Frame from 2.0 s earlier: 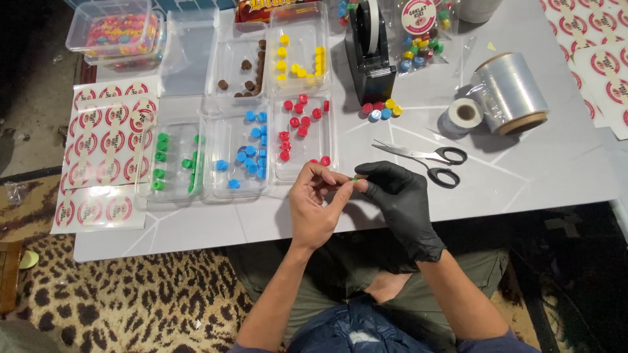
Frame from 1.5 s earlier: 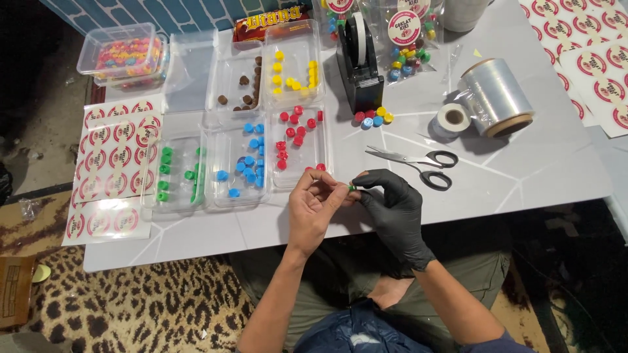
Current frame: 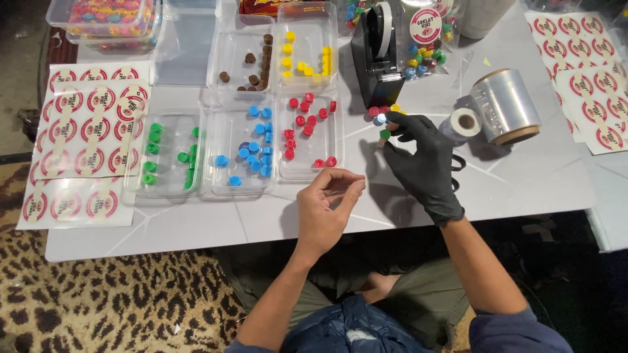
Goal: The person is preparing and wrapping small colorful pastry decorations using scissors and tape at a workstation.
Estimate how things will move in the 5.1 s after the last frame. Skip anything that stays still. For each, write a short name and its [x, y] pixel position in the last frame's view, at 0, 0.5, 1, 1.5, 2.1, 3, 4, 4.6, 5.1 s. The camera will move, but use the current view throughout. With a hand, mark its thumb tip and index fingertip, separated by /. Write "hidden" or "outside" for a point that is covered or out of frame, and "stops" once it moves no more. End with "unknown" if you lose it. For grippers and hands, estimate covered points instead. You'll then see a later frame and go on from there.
green wrapped candy: [385, 134] [374, 123] stops
left hand: [365, 182]/[357, 180] [363, 188]/[364, 188] [380, 214]/[369, 220] [385, 209]/[386, 208] [362, 217]/[341, 237] [372, 195]/[376, 219] [404, 170]/[400, 151] [426, 155]/[426, 135] [445, 143]/[447, 109]
right hand: [385, 140]/[389, 116] [381, 130]/[379, 111] [389, 125]/[394, 126] [422, 123]/[430, 125] [452, 154]/[439, 154] [549, 136]/[536, 118] [461, 134]/[458, 129] [445, 98]/[431, 81] [448, 82]/[432, 70]

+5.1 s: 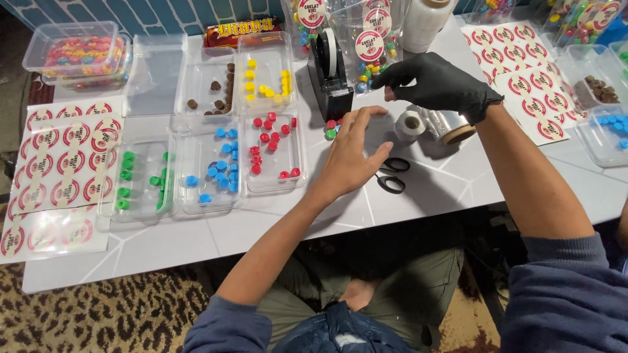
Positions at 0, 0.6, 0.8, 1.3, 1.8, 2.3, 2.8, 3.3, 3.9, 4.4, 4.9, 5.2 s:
black-handled scissors: [380, 172] [380, 172] [380, 172] [380, 172] [380, 172] [380, 172] [380, 172] [380, 172] [391, 185] [409, 192] [408, 184] [400, 181]
large roll of clear plastic film: [446, 120] [446, 120] [446, 120] [446, 120] [446, 120] [449, 106] [442, 106] [444, 110] stops
left hand: [388, 146]/[387, 116] [395, 127]/[403, 105] [392, 129]/[397, 109] [386, 134]/[389, 104] [390, 133]/[386, 100] [383, 137]/[379, 105] [364, 141]/[360, 108] [361, 146]/[357, 108] [366, 146]/[365, 107] stops
right hand: [390, 93]/[376, 84] [387, 89]/[375, 83] [388, 89]/[375, 83] [413, 133]/[413, 124] [432, 143]/[491, 97] [439, 148]/[464, 99] [440, 153]/[433, 110] [409, 185]/[403, 171] [406, 196]/[405, 186] [419, 217]/[408, 205] [409, 196]/[400, 199] [400, 190]/[389, 191]

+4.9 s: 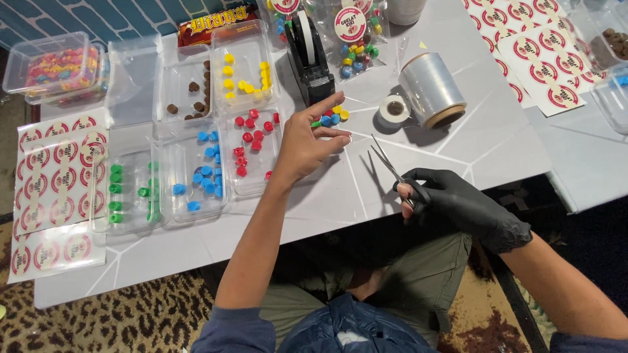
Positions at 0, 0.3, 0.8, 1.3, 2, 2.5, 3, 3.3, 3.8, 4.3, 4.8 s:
black-handled scissors: [396, 176] [388, 173] [380, 167] [380, 164] [381, 164] [381, 166] [381, 169] [384, 170] [377, 151] [373, 140] [372, 138]
right hand: [397, 190]/[391, 191] [387, 184]/[379, 184] [376, 175]/[370, 176] [374, 176]/[371, 174] [377, 176]/[375, 174] [377, 179]/[376, 175] [376, 183]/[375, 179] [382, 174]/[374, 182] [374, 154]/[368, 164] [371, 147]/[366, 154] [365, 142]/[362, 146]

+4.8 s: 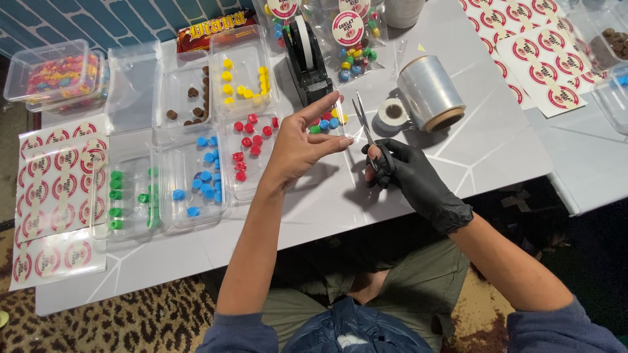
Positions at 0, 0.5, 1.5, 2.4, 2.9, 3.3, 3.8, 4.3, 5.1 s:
black-handled scissors: [371, 141] [371, 142] [368, 135] [356, 105] [343, 109] [333, 106] [307, 109] [306, 105] [375, 177]
small piece of clear film: hidden hidden [347, 108] [331, 167] [328, 176] [327, 178] [322, 182] stops
small piece of clear film: hidden hidden [352, 136] [328, 196] [322, 207] [323, 209] [323, 214] [321, 201] [317, 209]
left hand: [347, 148]/[335, 94] [348, 148]/[335, 93] [348, 149]/[336, 94] [321, 211]/[326, 158] [319, 223]/[324, 167] [320, 223]/[321, 170] [317, 239]/[317, 177] [321, 206]/[316, 161] [319, 217]/[316, 168]
right hand: [364, 146]/[361, 150] [361, 150]/[360, 149] [360, 146]/[361, 142] [335, 149]/[350, 118] [324, 160]/[336, 121] [316, 164]/[324, 123] [308, 158]/[308, 124] [309, 147]/[303, 121] [395, 216]/[397, 187]

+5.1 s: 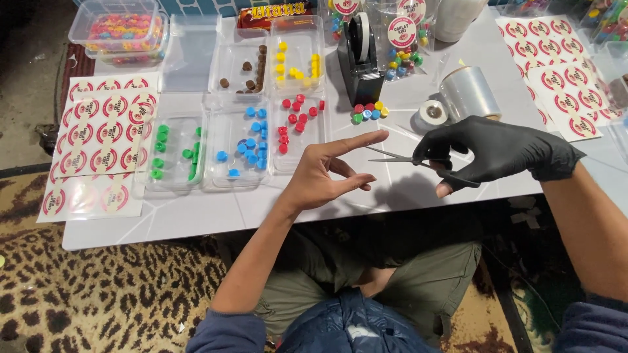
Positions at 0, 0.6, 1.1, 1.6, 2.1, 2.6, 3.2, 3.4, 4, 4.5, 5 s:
black-handled scissors: [420, 162] [409, 165] [407, 166] [407, 166] [423, 159] [424, 161] [430, 160] stops
small piece of clear film: [382, 146] [382, 151] [384, 150] [384, 149] [373, 132] [392, 136] [399, 153] [392, 157] [368, 148] [360, 143] [361, 141]
small piece of clear film: [375, 174] [373, 178] [375, 179] [374, 180] [364, 175] [385, 180] [388, 197] [382, 206] [357, 211] [342, 216] [348, 216]
left hand: [375, 182]/[382, 136] [371, 186]/[380, 140] [372, 187]/[381, 141] [372, 187]/[382, 141] [361, 181]/[369, 127] [382, 184]/[396, 131] [386, 198]/[402, 141] [380, 205]/[396, 152] [356, 210]/[363, 162] [341, 218]/[341, 166] [345, 220]/[328, 153]
right hand: [436, 197]/[439, 173] [428, 197]/[416, 174] [428, 195]/[411, 172] [428, 193]/[411, 172] [438, 178]/[439, 175] [434, 180]/[427, 157] [424, 146]/[426, 122] [395, 151]/[401, 117] [365, 152]/[366, 132] [362, 147]/[366, 128] [393, 131]/[387, 121]

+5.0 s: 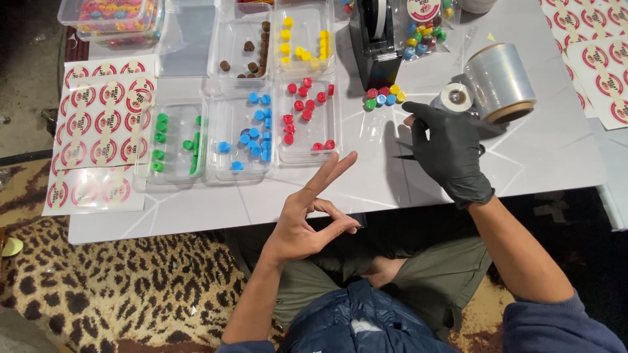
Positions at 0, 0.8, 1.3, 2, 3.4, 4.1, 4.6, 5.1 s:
small piece of clear film: [359, 222] [353, 214] [361, 202] [371, 189] [384, 187] [368, 188] hidden hidden
left hand: [355, 223]/[337, 152] [344, 207]/[321, 151] [366, 237]/[353, 151] [363, 206]/[375, 159] [376, 198]/[381, 184] [359, 196]/[364, 179] [355, 199]/[363, 186] [354, 200]/[361, 185]
right hand: [411, 118]/[404, 108] [365, 188]/[362, 158] [371, 218]/[344, 202] [371, 193]/[365, 184] [375, 179]/[369, 168] [374, 161]/[372, 154] [197, 133]/[188, 132] [192, 145]/[192, 154]

